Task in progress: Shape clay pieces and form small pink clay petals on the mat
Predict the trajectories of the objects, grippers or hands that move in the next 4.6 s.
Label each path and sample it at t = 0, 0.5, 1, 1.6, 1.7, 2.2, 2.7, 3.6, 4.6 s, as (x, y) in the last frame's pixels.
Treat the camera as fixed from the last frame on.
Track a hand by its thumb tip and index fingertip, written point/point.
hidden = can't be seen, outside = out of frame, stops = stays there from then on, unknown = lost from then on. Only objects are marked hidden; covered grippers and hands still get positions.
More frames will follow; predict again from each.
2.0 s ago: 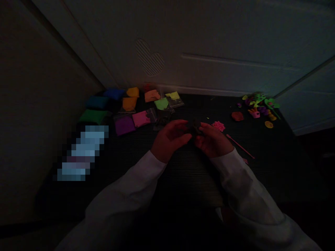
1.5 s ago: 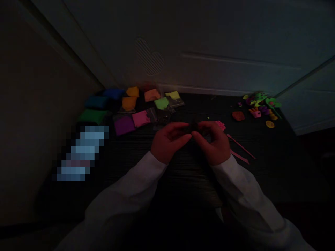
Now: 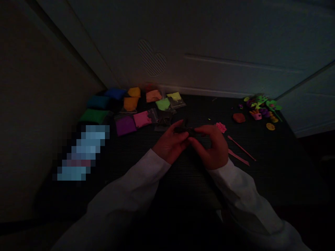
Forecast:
dark pleated clay piece: (186, 129) (186, 128) (185, 128) (189, 131) (192, 132) (194, 130) (192, 141) hidden (188, 131)
pink clay flower: (221, 128) (221, 128) (221, 128) (218, 127) (219, 127) (218, 122) (199, 134) (186, 136) (190, 123)
left hand: (187, 134)/(184, 121) (190, 139)/(184, 119) (190, 137)/(183, 118) (192, 141)/(182, 119) (192, 141)/(185, 123) (190, 137)/(189, 128) (189, 138)/(191, 130) (181, 129)/(185, 127) (183, 128)/(187, 125)
right hand: (193, 141)/(195, 131) (197, 137)/(196, 133) (197, 138)/(196, 135) (218, 126)/(225, 119) (215, 130)/(222, 120) (216, 126)/(216, 115) (198, 144)/(198, 123) (191, 147)/(193, 130) (216, 123)/(204, 116)

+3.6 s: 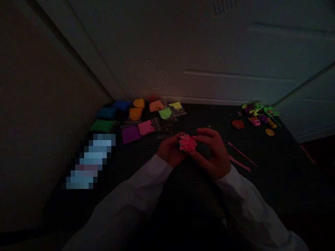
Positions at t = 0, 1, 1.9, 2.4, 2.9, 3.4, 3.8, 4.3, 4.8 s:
dark pleated clay piece: hidden (189, 139) (189, 139) (190, 140) (190, 138) (190, 138) (193, 140) (184, 138) (183, 135)
pink clay flower: (187, 144) (191, 131) (198, 136) (198, 137) (198, 136) (198, 134) (206, 129) (215, 131) (215, 133)
left hand: (182, 137)/(186, 135) (184, 135)/(188, 133) (187, 139)/(188, 135) (188, 140)/(188, 135) (187, 140)/(187, 136) (188, 139)/(187, 135) (190, 142)/(188, 136) (181, 135)/(182, 129) (181, 134)/(180, 130)
right hand: (193, 154)/(194, 138) (215, 131)/(204, 124) (197, 144)/(198, 131) (196, 145)/(197, 130) (196, 142)/(196, 130) (197, 140)/(198, 129) (206, 132)/(207, 124) (212, 133)/(215, 123) (207, 134)/(204, 127)

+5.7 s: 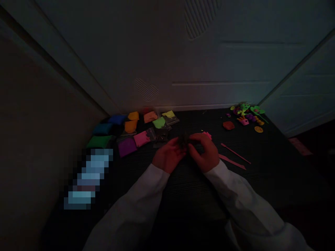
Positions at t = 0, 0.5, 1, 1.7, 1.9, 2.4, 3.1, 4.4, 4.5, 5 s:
dark pleated clay piece: (183, 143) (180, 147) (180, 145) (180, 143) (180, 143) (182, 139) (180, 141) (144, 55) (146, 55) (169, 55)
left hand: (178, 145)/(182, 137) (178, 144)/(181, 142) (177, 147)/(177, 131) (182, 148)/(173, 130) (183, 148)/(174, 130) (183, 147)/(175, 131) (183, 147)/(179, 133) (168, 59)/(144, 43) (170, 60)/(143, 38) (171, 75)/(141, 32)
right hand: (192, 147)/(190, 139) (187, 154)/(185, 142) (188, 152)/(185, 147) (188, 152)/(186, 143) (188, 152)/(185, 145) (189, 147)/(188, 142) (188, 146)/(187, 145) (178, 97)/(174, 53) (181, 95)/(178, 52) (193, 87)/(187, 64)

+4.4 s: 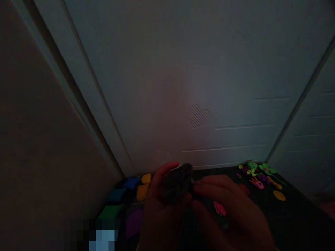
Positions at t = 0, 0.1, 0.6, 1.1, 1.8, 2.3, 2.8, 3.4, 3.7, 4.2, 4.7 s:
dark pleated clay piece: (178, 182) (179, 181) (190, 177) (186, 179) (184, 181) (188, 185) (189, 187) (183, 186) (183, 185) (180, 181) (177, 180)
left hand: (191, 190)/(176, 167) (193, 189)/(176, 166) (192, 190)/(176, 166) (192, 194)/(175, 162) (191, 191)/(171, 166) (190, 194)/(174, 171) (192, 197)/(177, 173) (190, 194)/(171, 172) (192, 194)/(173, 172) (186, 190)/(171, 168) (183, 189)/(165, 164)
right hand: (197, 207)/(195, 190) (199, 202)/(196, 184) (205, 196)/(200, 186) (198, 205)/(196, 183) (202, 200)/(197, 185) (201, 200)/(196, 188) (204, 203)/(197, 193) (202, 203)/(196, 189) (203, 201)/(195, 188) (200, 200)/(195, 187) (198, 207)/(193, 191)

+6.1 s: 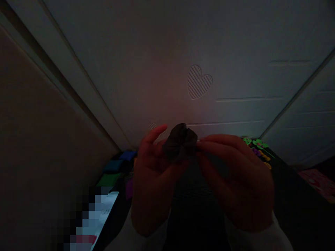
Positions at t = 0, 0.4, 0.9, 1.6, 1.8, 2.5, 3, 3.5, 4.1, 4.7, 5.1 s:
dark pleated clay piece: (180, 142) (183, 144) (201, 162) (201, 153) (200, 153) (204, 163) (208, 165) (199, 154) (193, 168) (192, 169) (192, 172)
left hand: (188, 157)/(165, 128) (187, 156)/(160, 129) (193, 165)/(183, 146) (186, 173)/(195, 159) (182, 174)/(196, 165) (188, 191)/(205, 175) (192, 201)/(204, 183) (191, 180)/(198, 167) (185, 160)/(187, 153) (182, 160)/(184, 156) (180, 160)/(185, 157)
right hand: (202, 160)/(195, 146) (199, 157)/(195, 146) (214, 163)/(210, 143) (211, 165)/(209, 149) (210, 168)/(209, 152) (212, 174)/(215, 169) (221, 185)/(217, 183) (210, 178)/(204, 167) (198, 166)/(193, 159) (199, 164)/(194, 156) (201, 163)/(196, 159)

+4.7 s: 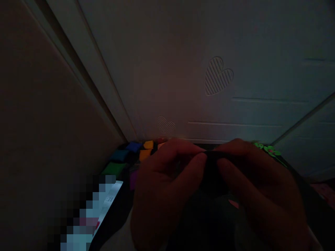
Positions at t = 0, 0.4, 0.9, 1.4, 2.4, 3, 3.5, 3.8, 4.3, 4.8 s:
dark pleated clay piece: (211, 172) (213, 175) (212, 173) (213, 176) (218, 161) (212, 153) (212, 155) (213, 155) (223, 168) (224, 177)
left hand: (200, 159)/(202, 156) (198, 160)/(205, 156) (200, 159)/(204, 156) (201, 158)/(205, 155) (204, 176)/(217, 161) (200, 159)/(204, 142) (204, 157)/(208, 146) (206, 163)/(210, 142) (200, 177)/(227, 162) (211, 194)/(223, 162)
right hand: (220, 167)/(215, 157) (222, 166)/(217, 161) (221, 165)/(216, 159) (221, 166)/(214, 158) (221, 180)/(227, 159) (221, 164)/(218, 145) (219, 161)/(217, 146) (220, 160)/(216, 148) (226, 183)/(231, 167) (232, 191)/(239, 164)

